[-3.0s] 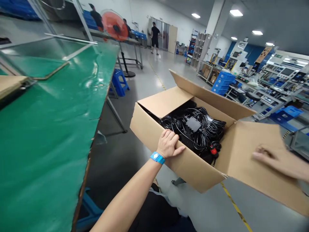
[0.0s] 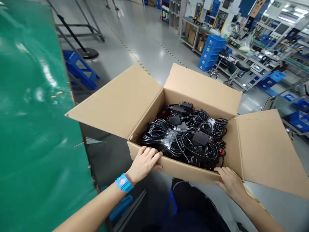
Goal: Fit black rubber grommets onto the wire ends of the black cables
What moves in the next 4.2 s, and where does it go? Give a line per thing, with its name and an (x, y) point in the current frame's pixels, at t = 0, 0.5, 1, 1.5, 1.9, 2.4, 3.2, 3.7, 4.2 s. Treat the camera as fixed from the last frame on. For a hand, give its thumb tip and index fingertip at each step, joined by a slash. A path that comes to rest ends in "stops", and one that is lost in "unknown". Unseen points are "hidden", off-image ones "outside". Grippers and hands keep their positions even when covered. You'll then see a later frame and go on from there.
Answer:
open cardboard box: (186, 132) (187, 131) (192, 123) stops
large black cable bundle with plastic wrap: (209, 124) (212, 121) (220, 119) (223, 94) (216, 88) (217, 96) (215, 120) stops
small black cable coil with adapter: (203, 144) (203, 144) (203, 144) (203, 144) (203, 144) (203, 144) (208, 143) (242, 137) (276, 128)
left hand: (163, 163)/(161, 154) (162, 162)/(160, 156) (169, 151)/(164, 148) (193, 143)/(185, 137) (192, 120)/(190, 118) (172, 115)/(174, 116) (205, 151)/(208, 150) (194, 148)/(198, 141) (184, 134)/(189, 129)
right hand: (218, 183)/(213, 174) (216, 132)/(216, 117) (218, 126)/(217, 114) (226, 107)/(217, 90) (220, 98)/(210, 86) (217, 104)/(216, 93) (213, 138)/(210, 139) (249, 137)/(247, 137) (281, 125)/(263, 122)

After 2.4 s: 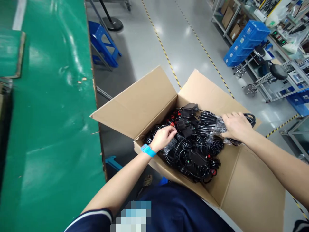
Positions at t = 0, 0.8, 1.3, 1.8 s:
large black cable bundle with plastic wrap: (223, 126) (216, 142) stops
small black cable coil with adapter: (197, 164) (200, 165) (234, 175) (269, 189)
left hand: (174, 132)/(175, 131) (193, 176)/(196, 175) (183, 172)/(189, 165) (181, 146)/(188, 142)
right hand: (221, 132)/(224, 121) (207, 160)/(204, 158) (240, 180)/(240, 176) (276, 189)/(260, 174)

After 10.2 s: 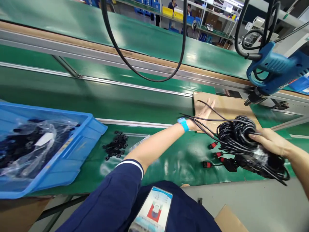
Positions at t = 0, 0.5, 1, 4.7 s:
large black cable bundle with plastic wrap: hidden (203, 146) (195, 166) (167, 165)
left hand: (214, 138)/(223, 114) (163, 119)/(164, 124) (181, 145)/(180, 148) (104, 165)/(114, 161)

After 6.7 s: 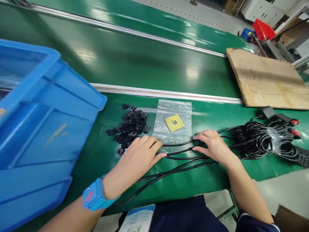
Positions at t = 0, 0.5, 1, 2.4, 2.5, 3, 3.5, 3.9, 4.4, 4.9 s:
large black cable bundle with plastic wrap: (266, 140) (275, 140) (258, 147) (235, 140) (236, 141) (239, 142) (242, 143) (238, 142) (238, 144) (239, 145)
black rubber grommet: hidden hidden hidden hidden hidden (148, 131) (152, 136) (166, 141) (168, 151) (176, 155)
left hand: (164, 155)/(160, 148) (177, 168)/(181, 151) (170, 161)/(167, 156) (147, 132)/(148, 129) (148, 133)/(149, 133) (149, 135)/(146, 138) (157, 140)/(152, 132) (162, 145)/(168, 138) (170, 163)/(168, 145) (182, 169)/(177, 150)
right hand: (197, 145)/(197, 137) (238, 137)/(238, 130) (195, 150)/(195, 149) (190, 138)/(187, 136) (191, 138)/(187, 135) (193, 138)/(189, 134) (199, 138)/(197, 136) (206, 154)/(205, 149) (202, 152)/(199, 145) (207, 167)/(199, 160)

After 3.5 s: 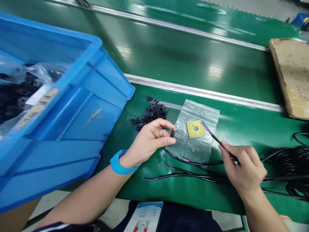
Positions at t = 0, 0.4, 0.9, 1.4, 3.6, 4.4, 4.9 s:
large black cable bundle with plastic wrap: (295, 171) (293, 171) (288, 172) (290, 173) outside outside outside
black rubber grommet: (172, 133) (188, 144) (189, 156) (197, 162) (208, 155) (236, 140) (251, 138)
left hand: (177, 140)/(173, 129) (185, 150)/(190, 140) (190, 172)/(190, 148) (202, 182)/(198, 157) unknown
right hand: (222, 146)/(222, 144) (232, 169)/(237, 167) (227, 165)/(225, 157) (231, 186)/(224, 177) (216, 171)/(217, 162) (235, 159)/(241, 158) (244, 156)/(249, 155)

